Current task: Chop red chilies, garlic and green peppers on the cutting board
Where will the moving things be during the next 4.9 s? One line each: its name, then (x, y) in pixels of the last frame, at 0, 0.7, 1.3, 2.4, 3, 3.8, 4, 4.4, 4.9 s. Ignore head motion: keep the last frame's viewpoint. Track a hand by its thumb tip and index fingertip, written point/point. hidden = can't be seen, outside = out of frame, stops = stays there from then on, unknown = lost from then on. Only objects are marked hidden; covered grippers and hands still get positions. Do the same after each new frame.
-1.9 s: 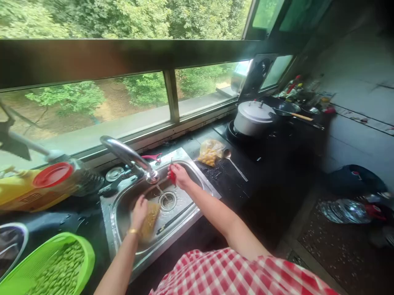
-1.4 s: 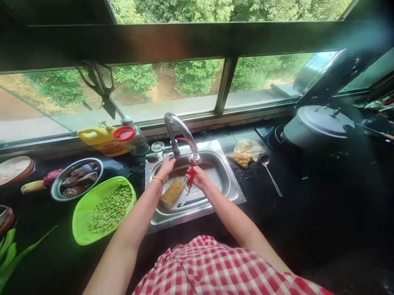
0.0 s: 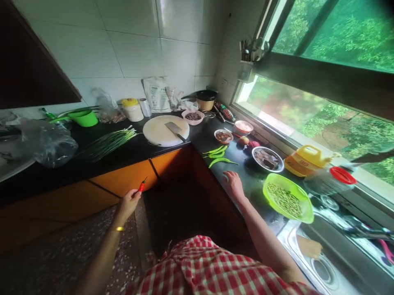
red chili pepper: (141, 188) (155, 130) (152, 132) (151, 129) (149, 129) (153, 129) (152, 127) (156, 127) (156, 128)
steel cleaver with dark handle: (175, 129) (172, 124) (163, 124) (163, 118) (157, 125) (148, 129) (153, 127) (162, 125) (151, 128)
left hand: (141, 191)/(140, 192) (155, 134)/(155, 136) (159, 131)/(160, 133) (160, 128)/(160, 129) (130, 136)/(130, 139) (149, 135)/(151, 137) (149, 131)/(150, 134) (155, 129)/(157, 131) (151, 134)/(151, 136)
right hand: (224, 176)/(221, 173) (173, 135)/(173, 131) (167, 130)/(166, 133) (167, 124)/(168, 126) (164, 131)/(164, 133) (157, 135)/(156, 135) (160, 132)/(160, 132) (167, 130)/(167, 132) (159, 134)/(158, 135)

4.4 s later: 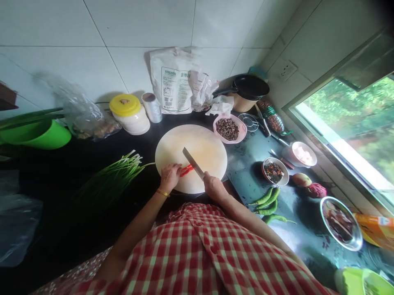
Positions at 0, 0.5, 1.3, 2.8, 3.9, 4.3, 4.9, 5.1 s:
steel cleaver with dark handle: (194, 164) (177, 172) (177, 165) hidden (186, 162) (190, 160) (191, 162) (186, 163)
left hand: (181, 169)/(182, 167) (174, 178)/(174, 177) (184, 176)/(186, 172) (176, 171)/(176, 172) (186, 171)/(186, 164) (185, 170)/(185, 165) (184, 168)/(181, 163) (184, 173)/(183, 167)
right hand: (205, 179)/(204, 179) (193, 188)/(190, 185) (194, 181)/(189, 175) unknown

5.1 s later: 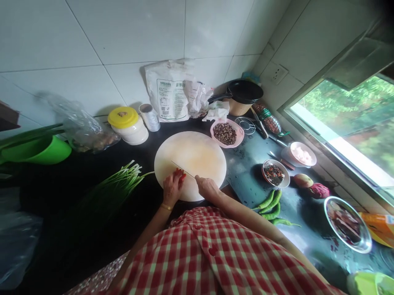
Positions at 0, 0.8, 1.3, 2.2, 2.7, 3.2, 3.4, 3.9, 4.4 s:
steel cleaver with dark handle: (185, 171) (176, 170) (175, 168) (171, 169) (170, 169) (173, 170) (171, 170) stops
right hand: (202, 184)/(198, 183) (192, 181)/(189, 179) (192, 181)/(186, 175) (186, 180)/(180, 172) (186, 181)/(179, 172) (191, 183)/(185, 178) (189, 183)/(183, 177) (187, 182)/(181, 175) (185, 181)/(180, 174)

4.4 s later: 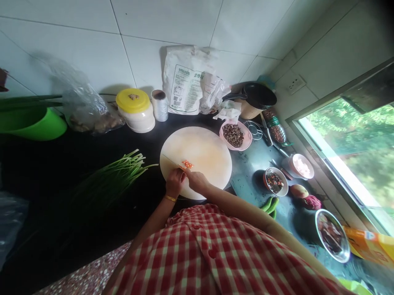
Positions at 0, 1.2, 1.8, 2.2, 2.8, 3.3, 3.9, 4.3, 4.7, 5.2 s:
steel cleaver with dark handle: (176, 165) (179, 163) (179, 163) (184, 163) (179, 169) (176, 169) (175, 170) (175, 171) (175, 172) (187, 177)
left hand: (184, 174)/(186, 171) (184, 175)/(185, 174) (184, 175)/(185, 175) (179, 174)/(182, 171) (182, 179)/(185, 175) (181, 178)/(184, 175) (180, 179)/(182, 177) (180, 180)/(182, 177) (178, 180)/(181, 178) (162, 180)/(162, 175)
right hand: (193, 179)/(187, 171) (193, 179)/(187, 170) (192, 180)/(189, 173) (198, 181)/(193, 174) (194, 186)/(189, 179) (193, 186)/(186, 177) (191, 186)/(184, 178) (191, 188)/(185, 179) (191, 189)/(186, 182) (199, 180)/(191, 177)

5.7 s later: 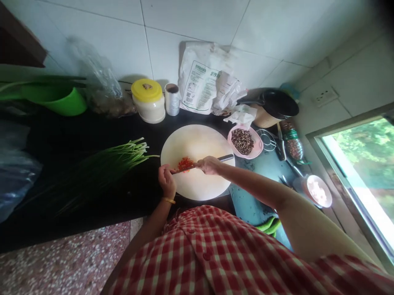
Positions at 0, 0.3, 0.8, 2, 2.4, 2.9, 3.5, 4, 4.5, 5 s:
steel cleaver with dark handle: (191, 167) (189, 162) (190, 159) (193, 168) (191, 172) (186, 175) (191, 167) (195, 167) (192, 170) (196, 162)
left hand: (167, 170)/(168, 166) (164, 165)/(167, 161) (164, 157)/(168, 154) (169, 148)/(170, 146) (167, 150)/(171, 148) (163, 153)/(167, 151) (167, 152)/(171, 149) (170, 149)/(174, 146) (168, 151)/(171, 148) (173, 143)/(176, 141)
right hand: (203, 168)/(194, 167) (200, 164)/(190, 162) (199, 159)/(192, 159) (213, 180)/(212, 177) (212, 184)/(209, 181) (208, 188)/(207, 186) (216, 180)/(212, 177) (218, 174)/(214, 172) (215, 180)/(211, 178) (220, 169)/(215, 167)

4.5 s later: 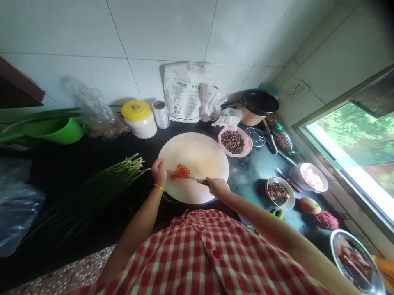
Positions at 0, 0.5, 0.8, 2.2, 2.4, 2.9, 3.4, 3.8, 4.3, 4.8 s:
steel cleaver with dark handle: (188, 177) (191, 168) (191, 171) (190, 175) (188, 172) (184, 177) (186, 171) (184, 173) (186, 177) (187, 169)
left hand: (162, 162)/(166, 159) (166, 155)/(170, 152) (166, 155)/(169, 153) (168, 152)/(172, 151) (169, 151)/(173, 149) (165, 156)/(168, 154) (168, 151)/(171, 149) (165, 153)/(169, 151) (165, 154)/(168, 152) (166, 151)/(170, 149)
right hand: (211, 183)/(207, 181) (214, 172)/(210, 170) (212, 178)/(208, 176) (209, 186)/(207, 183) (210, 183)/(207, 180) (205, 191)/(204, 189) (208, 186)/(205, 183) (207, 187)/(204, 184) (207, 189)/(204, 186) (209, 181)/(207, 178)

